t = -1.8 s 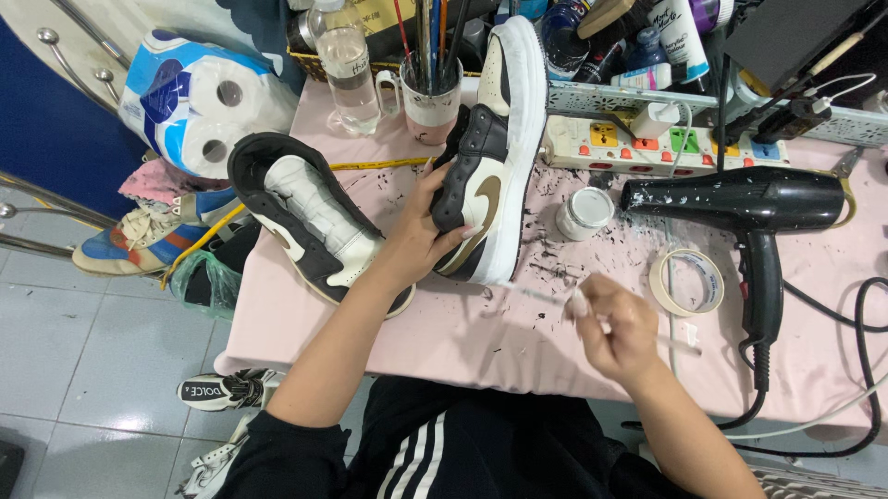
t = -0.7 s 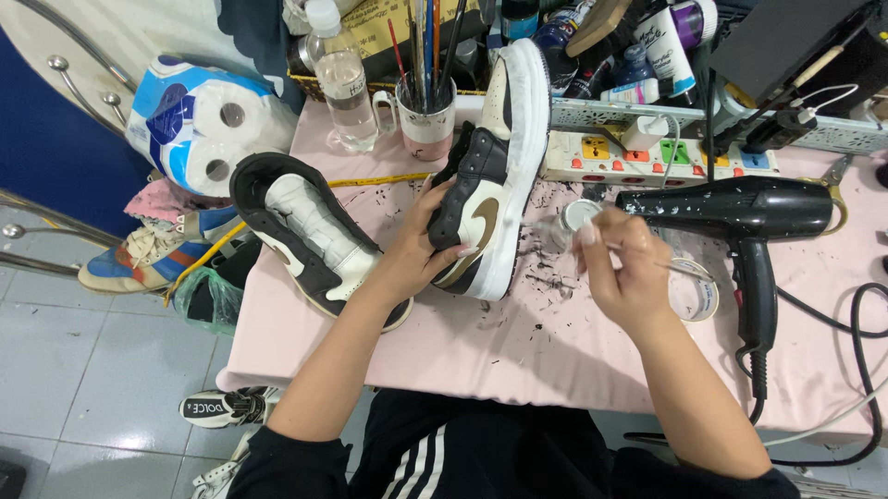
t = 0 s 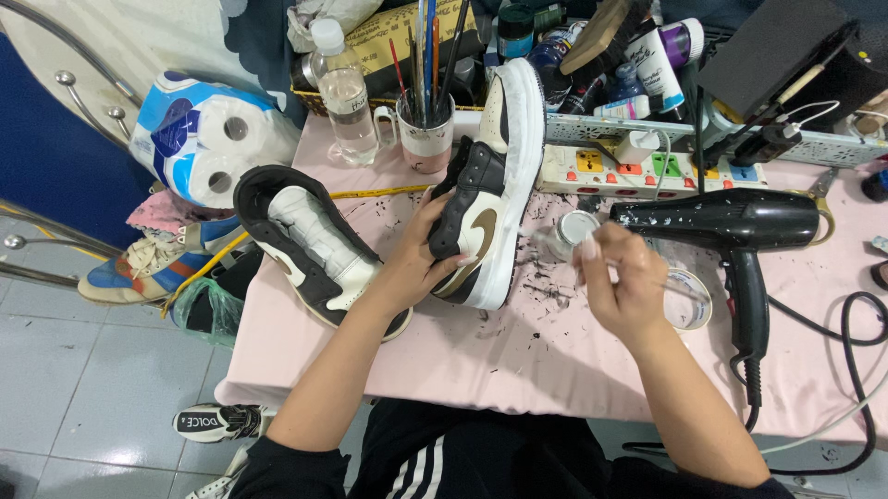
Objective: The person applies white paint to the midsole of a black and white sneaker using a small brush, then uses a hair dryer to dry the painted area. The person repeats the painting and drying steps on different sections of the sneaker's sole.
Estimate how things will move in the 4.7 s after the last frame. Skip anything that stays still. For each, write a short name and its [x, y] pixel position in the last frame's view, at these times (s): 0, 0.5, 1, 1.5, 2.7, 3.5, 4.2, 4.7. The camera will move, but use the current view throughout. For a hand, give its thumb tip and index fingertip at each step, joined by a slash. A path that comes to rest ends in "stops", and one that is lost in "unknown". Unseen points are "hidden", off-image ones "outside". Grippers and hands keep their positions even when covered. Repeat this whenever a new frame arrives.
black and white sneaker with brown swoosh: [491, 187] [492, 193] [501, 193] [496, 241] [498, 242] stops
small paintbrush: [624, 266] [606, 236] [668, 244] [714, 220] [715, 194] [637, 217] [733, 209] [657, 209]
left hand: [468, 261]/[469, 223] [468, 263]/[461, 212] [482, 272]/[487, 240] [482, 277]/[480, 249] [479, 283]/[483, 254] [480, 290]/[483, 257] [484, 291]/[484, 265] [482, 293]/[484, 271]
right hand: [587, 242]/[599, 256] [579, 203]/[601, 222] [635, 215]/[646, 231] [698, 191]/[700, 219] [715, 174]/[717, 197] [605, 212]/[617, 213] [727, 187]/[732, 204] [626, 175]/[639, 192]

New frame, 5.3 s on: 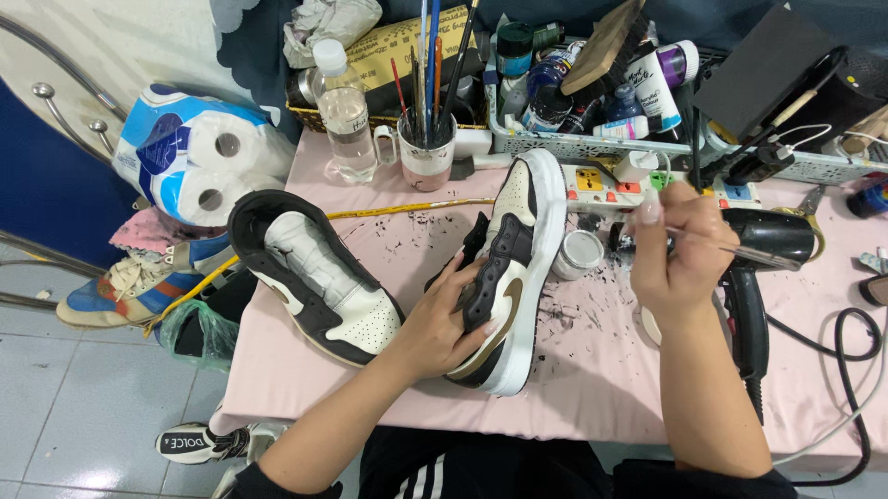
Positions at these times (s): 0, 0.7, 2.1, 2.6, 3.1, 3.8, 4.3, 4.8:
small paintbrush: [680, 234] [679, 202] [686, 221] [660, 323] [677, 314] [656, 324] [727, 309] [698, 297]
left hand: [493, 326]/[496, 297] [495, 328]/[492, 307] [492, 326]/[494, 294] [489, 324]/[492, 293] [490, 325]/[491, 291] [488, 321]/[487, 290] [479, 302]/[477, 276] [479, 299]/[479, 274]
right hand: [644, 198]/[655, 219] [643, 166]/[656, 186] [645, 189]/[656, 206] [633, 279]/[647, 297] [651, 273]/[658, 293] [625, 291]/[638, 307] [737, 305]/[739, 317] [670, 287]/[685, 287]

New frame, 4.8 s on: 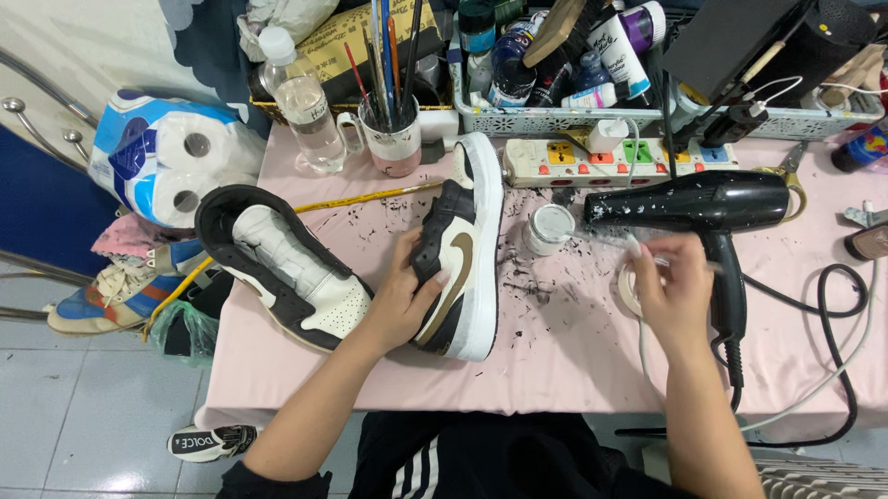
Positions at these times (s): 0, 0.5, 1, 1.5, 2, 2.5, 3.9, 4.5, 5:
black and white sneaker with brown swoosh: [461, 249] [465, 248] [479, 248] [478, 245] [474, 251] stops
small paintbrush: [652, 254] [585, 178] [574, 180] stops
black hair dryer: [703, 205] [703, 205] [698, 206] [787, 140] [682, 14] [678, 29] [703, 102] [714, 129] outside
left hand: [444, 275]/[445, 250] [447, 282]/[443, 249] [452, 297]/[444, 244] [455, 305]/[458, 277] [458, 303]/[457, 272] stops
right hand: [636, 249]/[651, 248] [605, 171]/[613, 172] [691, 258]/[702, 255] [799, 235]/[817, 231] [729, 116]/[731, 29] [730, 126]/[743, 43] [722, 196]/[737, 153] [723, 210]/[744, 178] [690, 69]/outside

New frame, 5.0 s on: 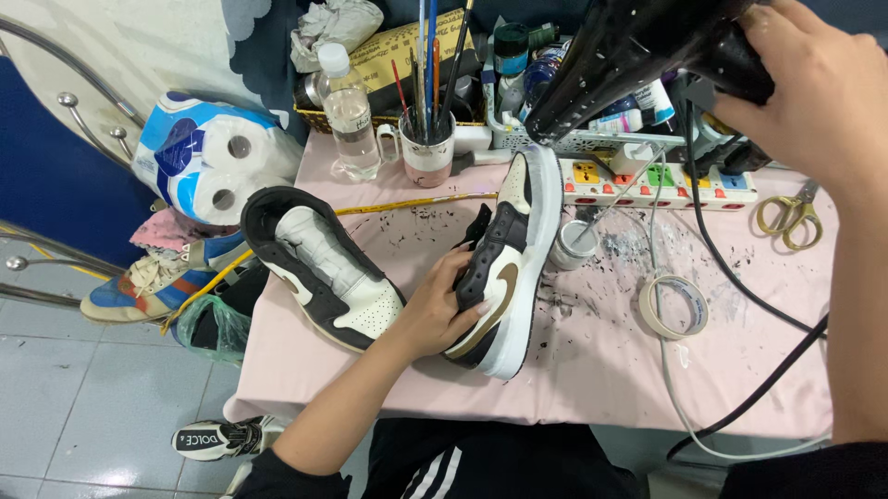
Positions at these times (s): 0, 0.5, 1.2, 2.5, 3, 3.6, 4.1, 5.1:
black hair dryer: [645, 39] [726, 88] [738, 253] [746, 339] [739, 328] [719, 384] [739, 381] [720, 385]
right hand: [731, 106]/[748, 40] [765, 182]/[770, 126] [727, 290]/[754, 269] [766, 344]/[791, 310] [754, 351]/[776, 315] [770, 353]/[795, 321] [782, 356]/[803, 328] [786, 354]/[801, 326]

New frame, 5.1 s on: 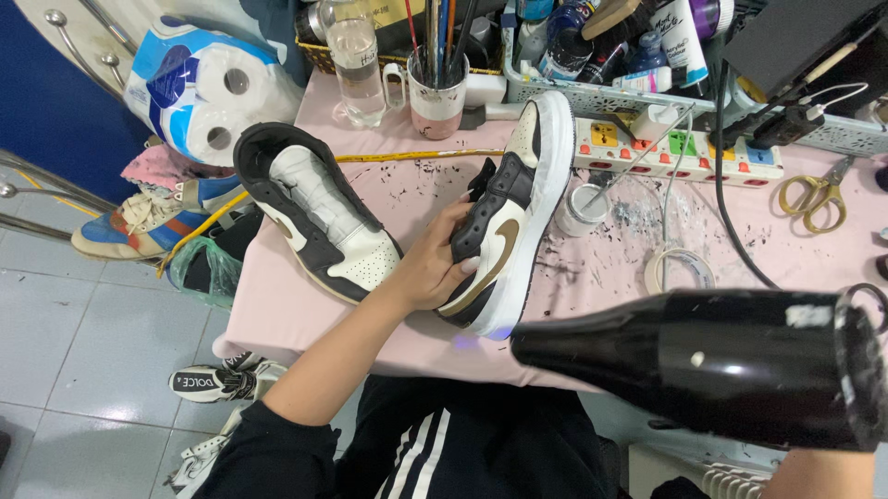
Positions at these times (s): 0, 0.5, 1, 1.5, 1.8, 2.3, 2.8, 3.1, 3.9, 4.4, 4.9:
black and white sneaker with brown swoosh: [511, 218] [516, 221] [519, 223] [518, 225] [521, 228] [516, 228] [516, 230] [510, 228] [489, 216] [481, 212] [480, 216]
black hair dryer: [721, 360] [754, 329] [770, 283] [805, 110] [797, 35] [809, 64] [827, 138] [839, 179] [722, 245] [699, 274] [692, 276]
left hand: [479, 264]/[486, 233] [482, 269]/[482, 218] [480, 272]/[485, 230] [481, 277]/[492, 249] [481, 278]/[490, 245] [480, 275]/[487, 236] [480, 269]/[481, 235] [482, 253]/[476, 236] [466, 231]/[440, 232] [456, 229]/[430, 237] [455, 232]/[430, 237]
right hand: [795, 334]/[815, 306] [801, 341]/[806, 316] [788, 318]/[821, 292] [812, 200]/[831, 187] [816, 134]/[850, 88] [819, 156]/[846, 117] [813, 232]/[842, 213] [796, 246]/[838, 233] [705, 290]/[727, 270] [692, 316]/[714, 288] [691, 315]/[706, 287]

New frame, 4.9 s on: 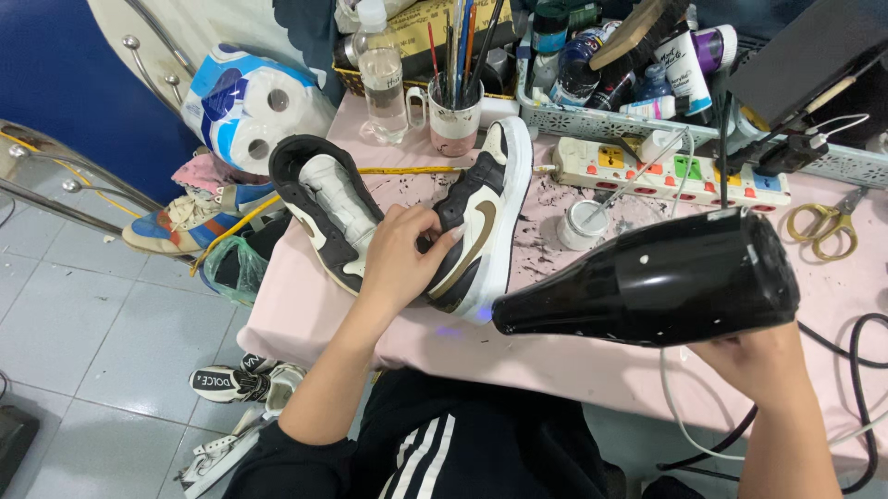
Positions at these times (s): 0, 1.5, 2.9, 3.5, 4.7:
black and white sneaker with brown swoosh: [481, 222] [485, 213] [502, 207] [531, 173] [541, 189]
black hair dryer: [673, 281] [699, 168] [726, 238] stops
left hand: [458, 235]/[435, 239] [466, 239]/[441, 238] [463, 232]/[469, 218] [485, 233]/[481, 223] [506, 216]/[514, 203]
right hand: [678, 323]/[691, 296] [708, 240]/[726, 211] [712, 279]/[748, 270] [593, 266]/[591, 215] [591, 262]/[574, 225]

